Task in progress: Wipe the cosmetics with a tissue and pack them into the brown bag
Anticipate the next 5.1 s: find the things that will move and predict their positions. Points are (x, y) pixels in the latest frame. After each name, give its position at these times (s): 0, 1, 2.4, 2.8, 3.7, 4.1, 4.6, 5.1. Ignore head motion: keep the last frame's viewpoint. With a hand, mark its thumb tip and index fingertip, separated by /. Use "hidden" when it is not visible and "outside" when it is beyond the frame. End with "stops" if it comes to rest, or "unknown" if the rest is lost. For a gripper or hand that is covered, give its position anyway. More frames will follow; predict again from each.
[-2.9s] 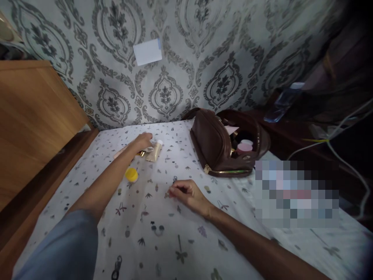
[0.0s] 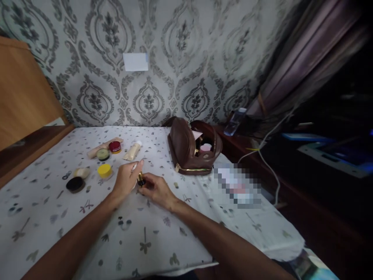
small gold and black cosmetic bottle: (141, 180) hidden hidden hidden hidden (191, 156) hidden hidden
white tissue: (134, 167) hidden hidden hidden (190, 160) (193, 164) hidden hidden
left hand: (143, 161)/(138, 176) (214, 168)/(202, 150) (188, 156)/(193, 141) (188, 158)/(193, 141) (187, 159)/(193, 140) (192, 164)/(197, 147) (196, 173)/(202, 158) (196, 176)/(203, 159)

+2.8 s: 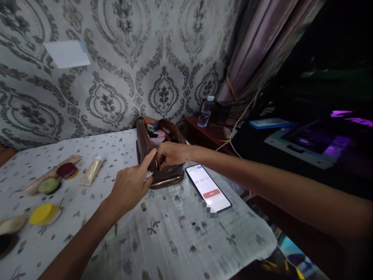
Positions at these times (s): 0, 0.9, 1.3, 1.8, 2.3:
left hand: (146, 175)/(152, 151) (146, 177)/(150, 150) (150, 183)/(156, 158) (156, 193)/(164, 171) (157, 196)/(164, 171)
right hand: (162, 168)/(159, 171) (159, 164)/(159, 166) (164, 156)/(168, 163) (159, 165)/(157, 163) (155, 166)/(158, 162)

